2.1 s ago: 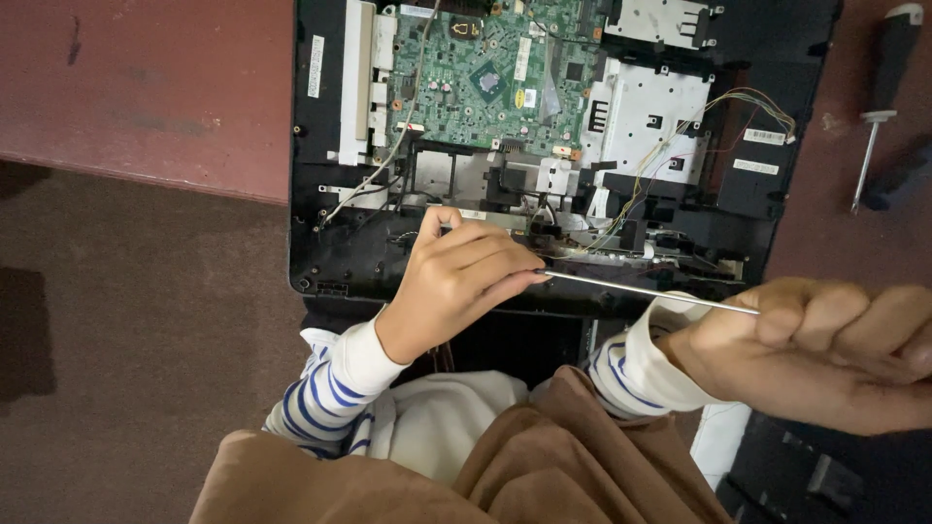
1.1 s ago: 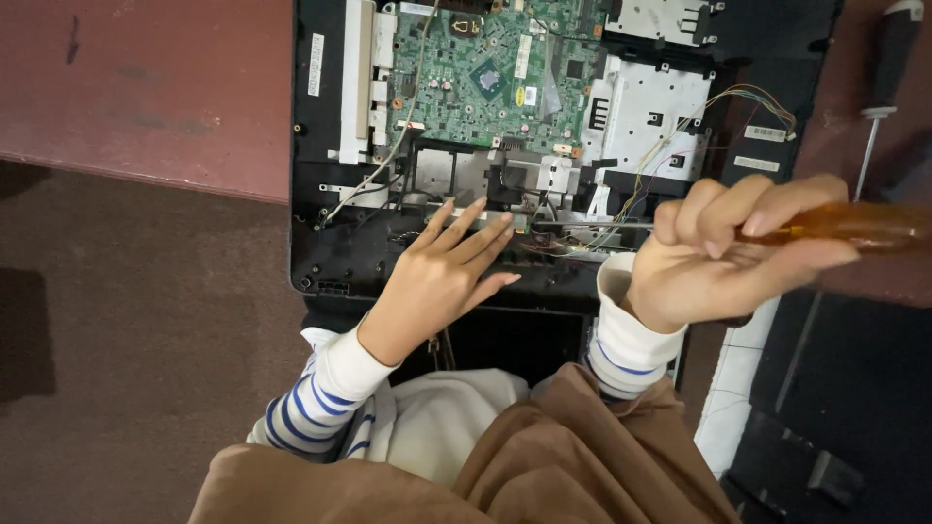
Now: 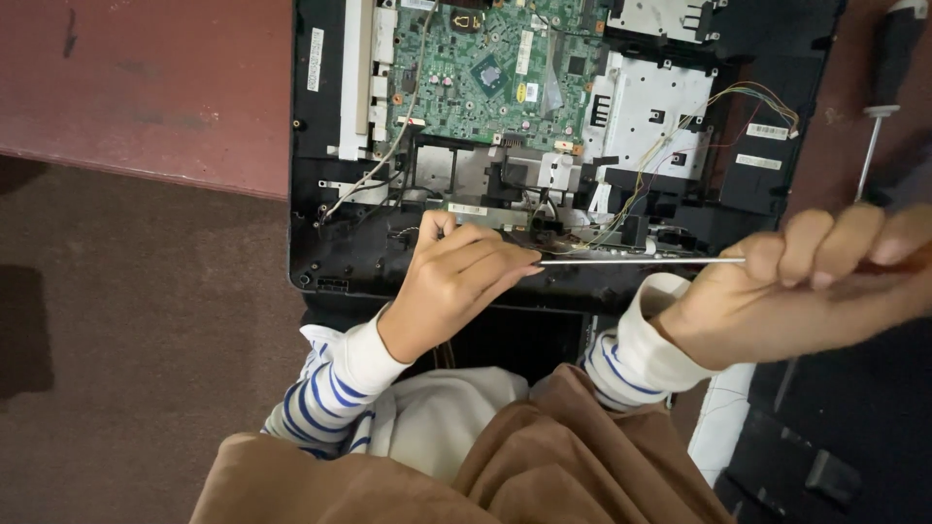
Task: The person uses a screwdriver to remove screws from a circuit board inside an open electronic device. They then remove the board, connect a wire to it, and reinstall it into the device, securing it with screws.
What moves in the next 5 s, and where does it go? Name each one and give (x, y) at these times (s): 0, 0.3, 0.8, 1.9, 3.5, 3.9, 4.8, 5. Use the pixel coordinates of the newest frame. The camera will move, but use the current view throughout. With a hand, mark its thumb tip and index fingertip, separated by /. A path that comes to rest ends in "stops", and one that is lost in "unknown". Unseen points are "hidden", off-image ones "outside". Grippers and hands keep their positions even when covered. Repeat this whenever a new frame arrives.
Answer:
long screwdriver with orange handle: (786, 261) (787, 277) (758, 206) (732, 203) (691, 205) (682, 194) (680, 207) (673, 182)
left hand: (535, 263)/(529, 260) (543, 269)/(537, 234) (516, 264)/(516, 221) (518, 269)/(518, 223) (585, 219)/(611, 203) (601, 224)/(610, 201) (595, 221)/(623, 203) (567, 218)/(618, 195)
right hand: outside/(869, 272) outside/(873, 294) (858, 222)/(777, 196) (802, 218)/(731, 190) (677, 279)/(824, 232) (667, 222)/(806, 192) (743, 279)/(705, 144) (689, 208)/(727, 206)

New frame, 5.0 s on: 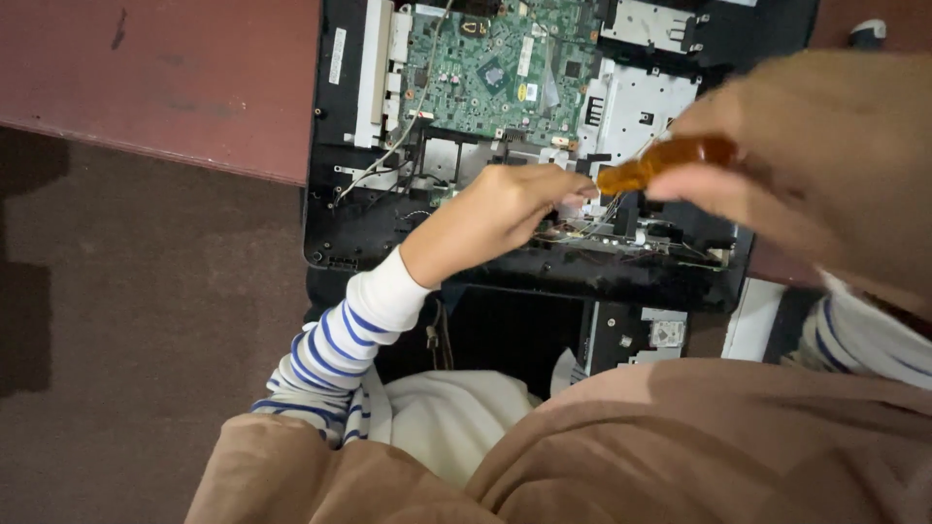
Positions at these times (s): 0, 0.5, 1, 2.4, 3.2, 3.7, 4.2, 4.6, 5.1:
long screwdriver with orange handle: (641, 172) (634, 214) (640, 213) hidden hidden (724, 278) (574, 173) (562, 157) (551, 153)
left hand: (548, 209)/(594, 187) (560, 216)/(588, 201) outside/(203, 24) (468, 236)/(488, 254) (476, 287)/(469, 274) (425, 235)/(408, 189) (446, 247)/(429, 178) stops
right hand: (651, 190)/(688, 191) (676, 241)/(665, 218) (679, 183)/(786, 246) unknown

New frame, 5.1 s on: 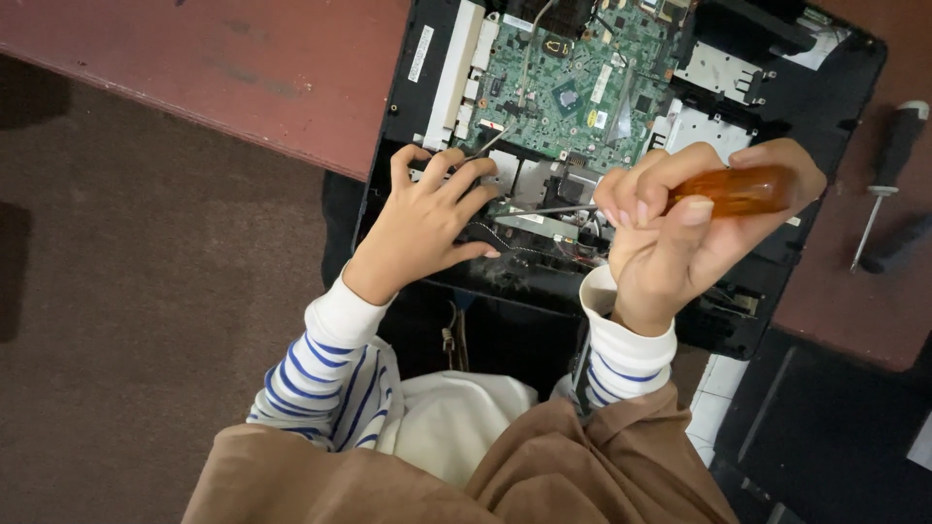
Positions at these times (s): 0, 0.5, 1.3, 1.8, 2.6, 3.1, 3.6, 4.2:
long screwdriver with orange handle: (692, 195) (671, 192) (594, 225) (586, 208) (579, 217) (614, 232) (552, 232) (574, 215)
left hand: (497, 253)/(494, 184) (498, 253)/(495, 183) (523, 230)/(541, 222) (543, 235)/(547, 210) (549, 231)/(559, 206) (558, 253)/(582, 213) (521, 243)/(542, 221) (543, 239)/(550, 211)
right hand: (700, 198)/(739, 161) (658, 199)/(711, 158) (640, 271)/(643, 201) (572, 153)/(748, 229) (576, 193)/(739, 225) (596, 256)/(764, 276) (624, 289)/(607, 271) (561, 191)/(729, 241)

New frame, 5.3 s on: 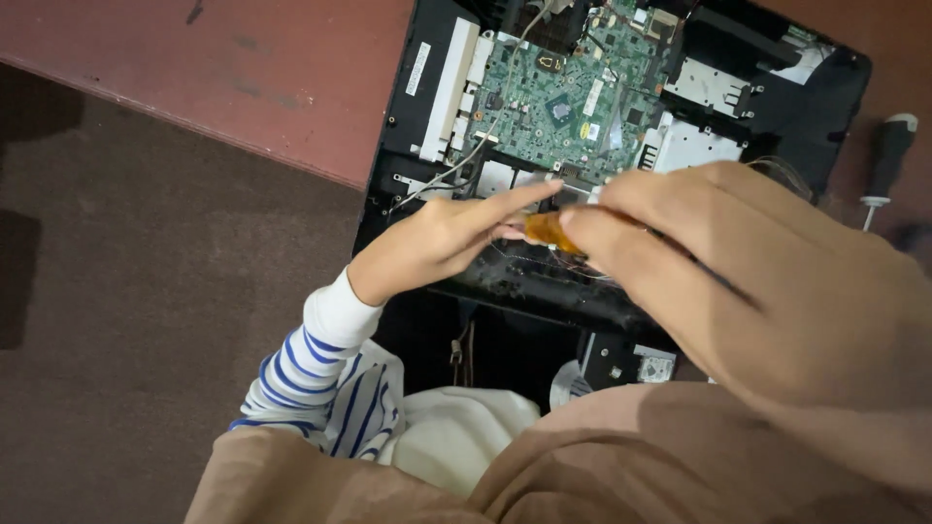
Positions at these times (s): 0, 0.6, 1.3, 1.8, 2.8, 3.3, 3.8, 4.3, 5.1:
long screwdriver with orange handle: (546, 229) (556, 236) (560, 229) (506, 233) (544, 170) (536, 200) (907, 362) (788, 282) (705, 281)
left hand: (500, 226)/(547, 188) (520, 234)/(538, 233) (522, 243)/(536, 220) (499, 231)/(518, 213) (395, 445)/(407, 441) unknown
right hand: (627, 272)/(571, 215) (597, 292)/(592, 235) (532, 261)/(690, 261) (514, 261)/(602, 237) (555, 200)/(546, 198) (536, 220)/(577, 230) outside (816, 331)/(846, 321) (606, 361)/(603, 366)

